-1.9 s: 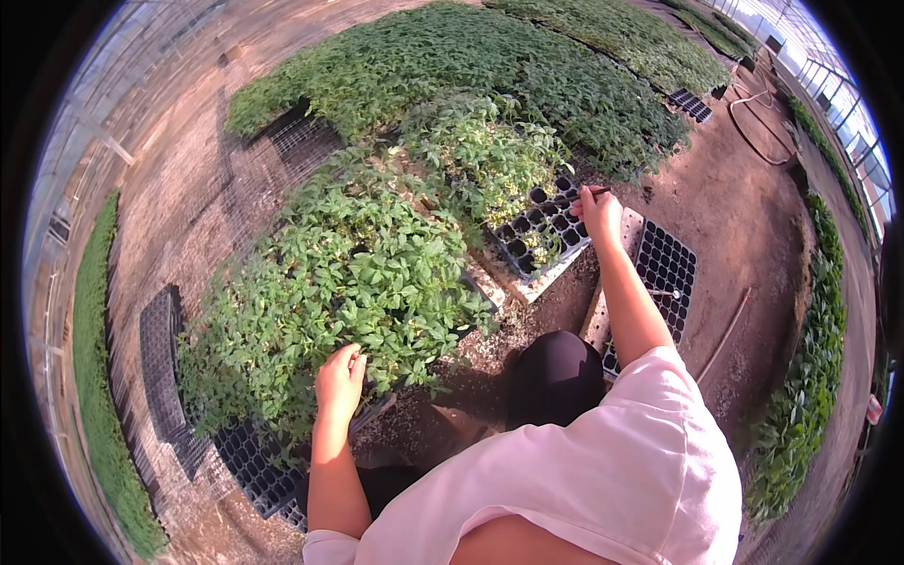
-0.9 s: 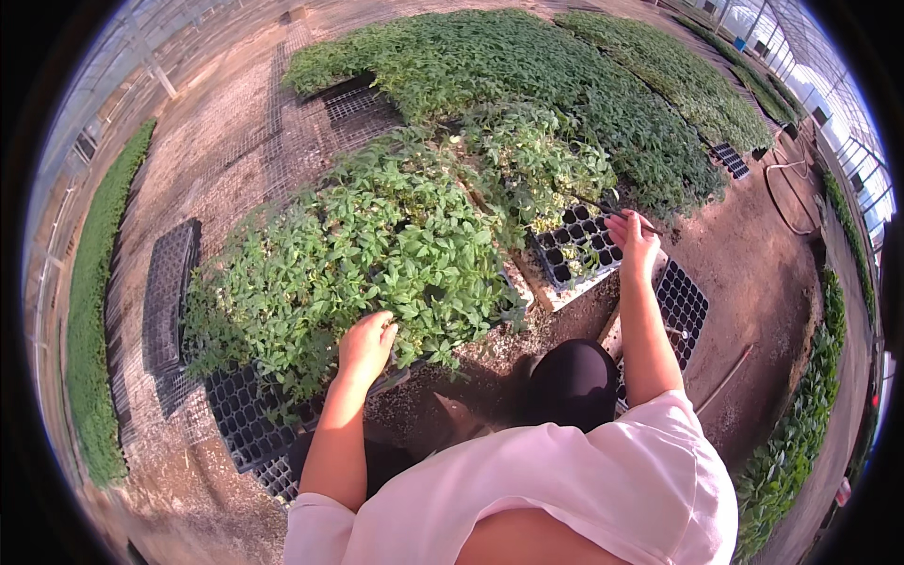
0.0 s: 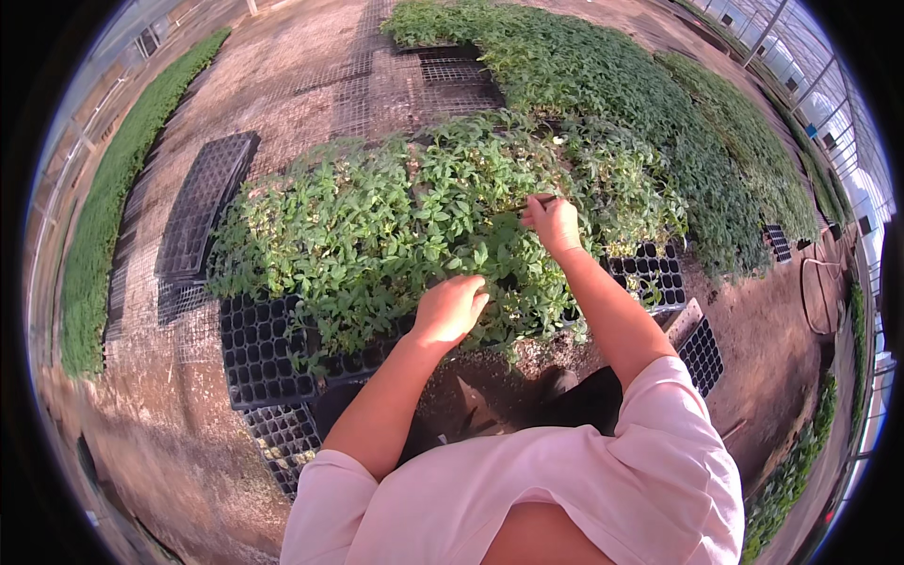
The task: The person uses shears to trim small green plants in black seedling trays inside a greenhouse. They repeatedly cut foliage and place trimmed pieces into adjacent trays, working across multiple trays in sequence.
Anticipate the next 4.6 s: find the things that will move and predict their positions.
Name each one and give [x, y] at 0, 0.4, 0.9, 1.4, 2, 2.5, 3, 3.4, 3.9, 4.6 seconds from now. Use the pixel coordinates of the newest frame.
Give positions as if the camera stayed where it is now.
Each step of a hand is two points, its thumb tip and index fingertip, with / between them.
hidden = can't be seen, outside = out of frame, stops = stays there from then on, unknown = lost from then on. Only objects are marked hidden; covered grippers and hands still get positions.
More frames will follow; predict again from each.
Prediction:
long dark metal tweezer-like shears: [525, 206] [703, 253] [696, 262] [673, 240] [676, 274] [674, 266] [683, 257] [692, 256] [618, 267] [572, 247]
left hand: [486, 298]/[481, 284] [473, 295]/[470, 282] [465, 287]/[461, 277] [472, 290]/[469, 280] [552, 237]/[557, 217] [547, 282]/[552, 267] [517, 336]/[522, 318] [505, 291]/[509, 281] [509, 342]/[516, 323] [519, 302]/[530, 271]
right hand: [530, 198]/[530, 205] [710, 252]/[704, 250] [703, 258]/[697, 259] [684, 234]/[679, 242] [681, 269]/[674, 267] [681, 266]/[675, 264] [695, 257]/[688, 256] [707, 258]/[695, 255] [624, 260]/[611, 265] [574, 249]/[570, 251]

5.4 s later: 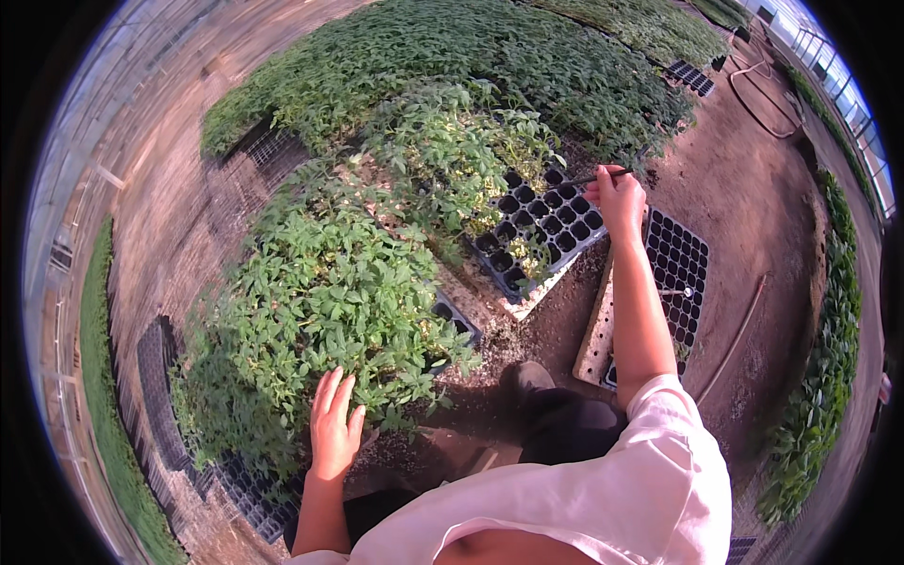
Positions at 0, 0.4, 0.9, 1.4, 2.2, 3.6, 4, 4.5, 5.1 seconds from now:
long dark metal tweezer-like shears: [593, 177] [579, 160] [584, 173] [604, 178] [444, 204] [352, 310] [330, 352] [377, 310] [467, 305]
small green seedling: hidden hidden [548, 146] [553, 135] [372, 224] [281, 338] hidden hidden hidden
left hand: [361, 408]/[351, 378] [357, 407]/[348, 379] [360, 403]/[351, 375] [349, 377]/[340, 350] [392, 313]/[380, 302] [376, 372]/[354, 347] [389, 390]/[367, 363] [334, 413]/[324, 398] [336, 376]/[342, 361]
right hand: [599, 168]/[597, 174] [577, 149]/[576, 160] [585, 165]/[580, 170] [615, 170]/[603, 171] [460, 186]/[454, 193] [362, 304]/[355, 300] [321, 358]/[320, 348] [389, 299]/[386, 296] [472, 295]/[469, 299]

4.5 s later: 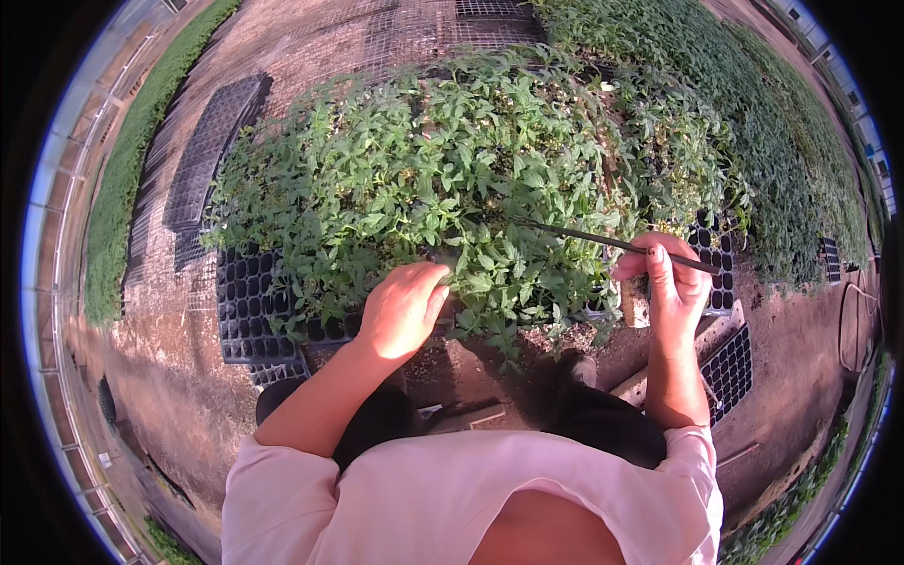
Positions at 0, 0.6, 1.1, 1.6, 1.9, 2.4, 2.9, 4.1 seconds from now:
long dark metal tweezer-like shears: [619, 244] [677, 302] [754, 281] [725, 246] [725, 275] [741, 256] [568, 203] [738, 233]
left hand: [445, 292]/[445, 269] [457, 252]/[471, 242] [456, 215]/[456, 186] [444, 202]/[451, 187] [447, 198]/[457, 182] [462, 187]/[472, 177] [468, 182]/[484, 168] [461, 260]/[475, 228]
right hand: [646, 248]/[635, 240] [689, 300]/[677, 298] [764, 280]/[757, 276] [735, 245]/[726, 246] [737, 278]/[730, 270] [758, 261]/[743, 251] [569, 190]/[557, 203] [751, 231]/[743, 231]

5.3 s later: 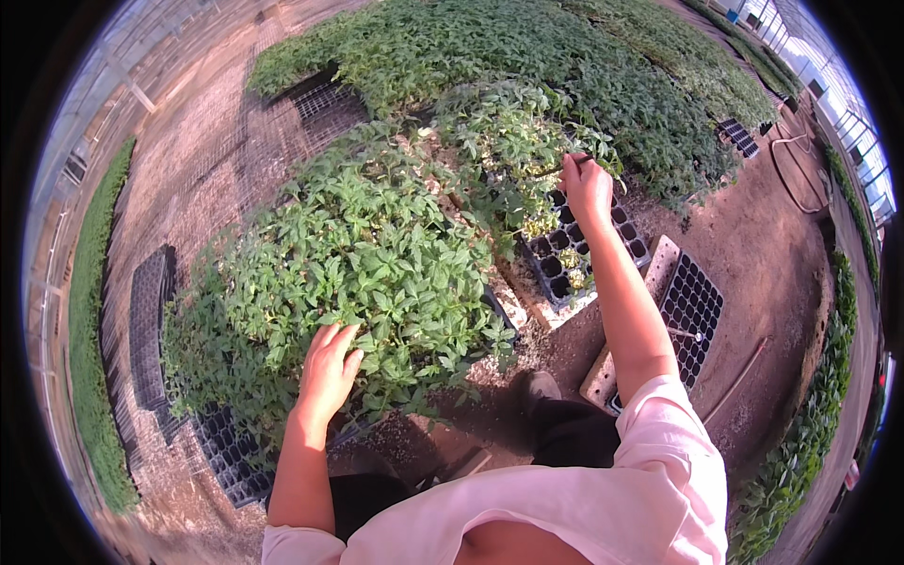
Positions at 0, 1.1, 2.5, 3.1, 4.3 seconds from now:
long dark metal tweezer-like shears: [558, 168] [564, 188] [472, 292] [475, 272] [654, 213]
left hand: [361, 353]/[354, 325] [363, 351]/[354, 324] [438, 406]/[455, 376] [403, 382]/[404, 361] [454, 309]/[471, 286]
right hand: [567, 158]/[568, 166] [602, 184]/[583, 185] [479, 282]/[473, 291] [481, 262]/[477, 269] [659, 204]/[653, 209]

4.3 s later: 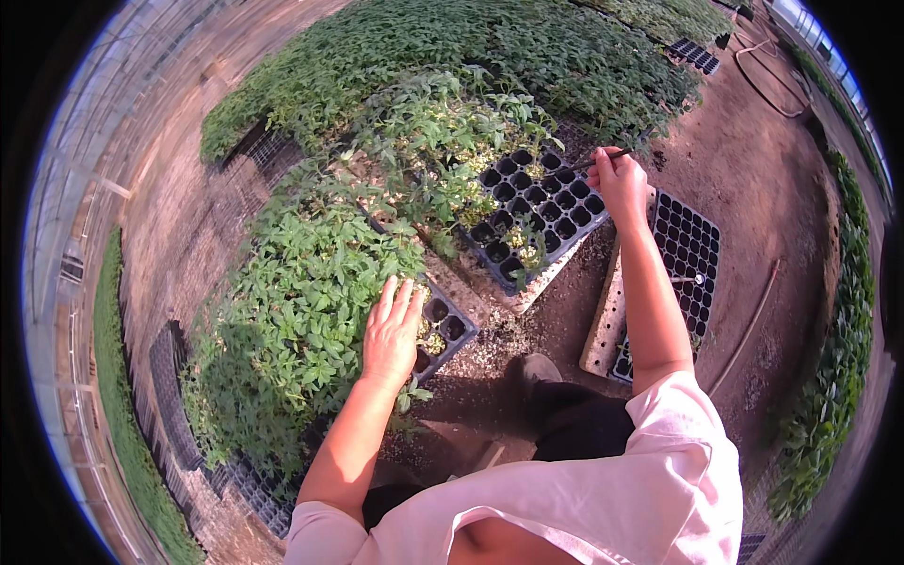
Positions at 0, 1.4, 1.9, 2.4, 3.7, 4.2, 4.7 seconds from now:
long dark metal tweezer-like shears: [596, 161] [446, 304] [538, 209] [580, 131] [587, 134] [504, 229] [487, 219]
small green seedling: hidden hidden hidden [535, 122] [536, 105] [429, 302] hidden
left hand: [406, 320]/[418, 294] [402, 319]/[404, 294] [403, 358]/[407, 333] [396, 356]/[403, 335] [394, 354]/[399, 333] [392, 354]/[394, 331] [438, 332]/[445, 306]
right hand: [597, 150]/[596, 157] [440, 315]/[443, 315] [555, 185]/[547, 198] [587, 117]/[584, 123] [611, 130]/[598, 131] [502, 219]/[497, 234] [480, 217]/[482, 230]

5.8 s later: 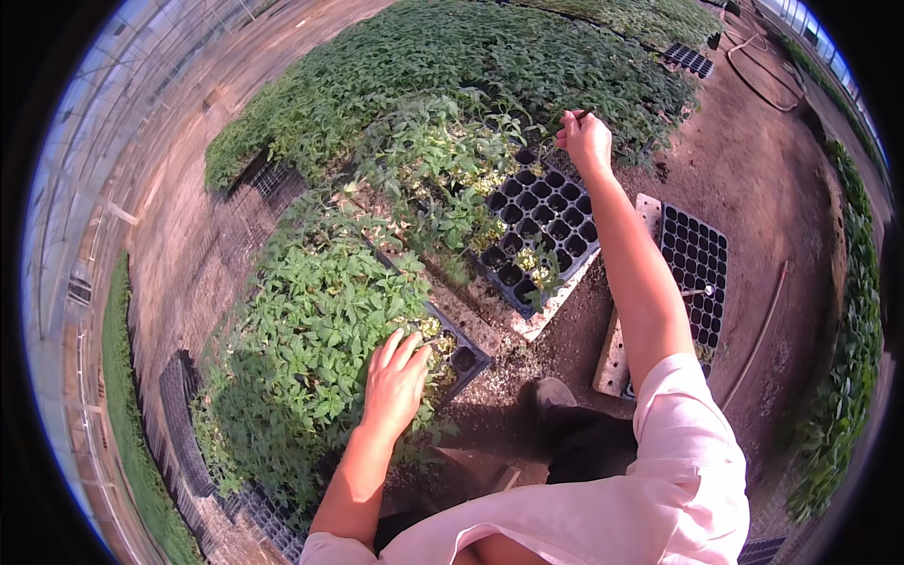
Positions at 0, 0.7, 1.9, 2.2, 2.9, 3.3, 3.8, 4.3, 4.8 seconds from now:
long dark metal tweezer-like shears: [568, 127] [552, 130] [597, 189] [534, 296] [501, 329] [502, 333] [581, 256] [506, 472] [530, 358]
black seedling tray with leafy plants: [266, 403] [266, 403] [266, 403] [266, 403] [266, 403] [266, 403] [266, 403] [278, 452] [258, 442]
small green seedling: hidden [524, 134] [540, 175] [473, 335] [473, 345] [472, 341] hidden hidden hidden
left hand: [425, 371]/[427, 348] [423, 372]/[425, 348] [423, 367]/[426, 343] [421, 365]/[424, 342] [502, 424]/[491, 388] [491, 396]/[476, 363] [492, 429]/[490, 400] [378, 441]/[388, 437] [353, 434]/[359, 429]
right hand: [566, 112]/[566, 122] [554, 121]/[552, 133] [631, 173]/[612, 179] [551, 269]/[543, 284] [500, 332]/[498, 328] [509, 331]/[511, 326] [616, 237]/[601, 240] [525, 490]/[516, 452] [548, 340]/[538, 353]

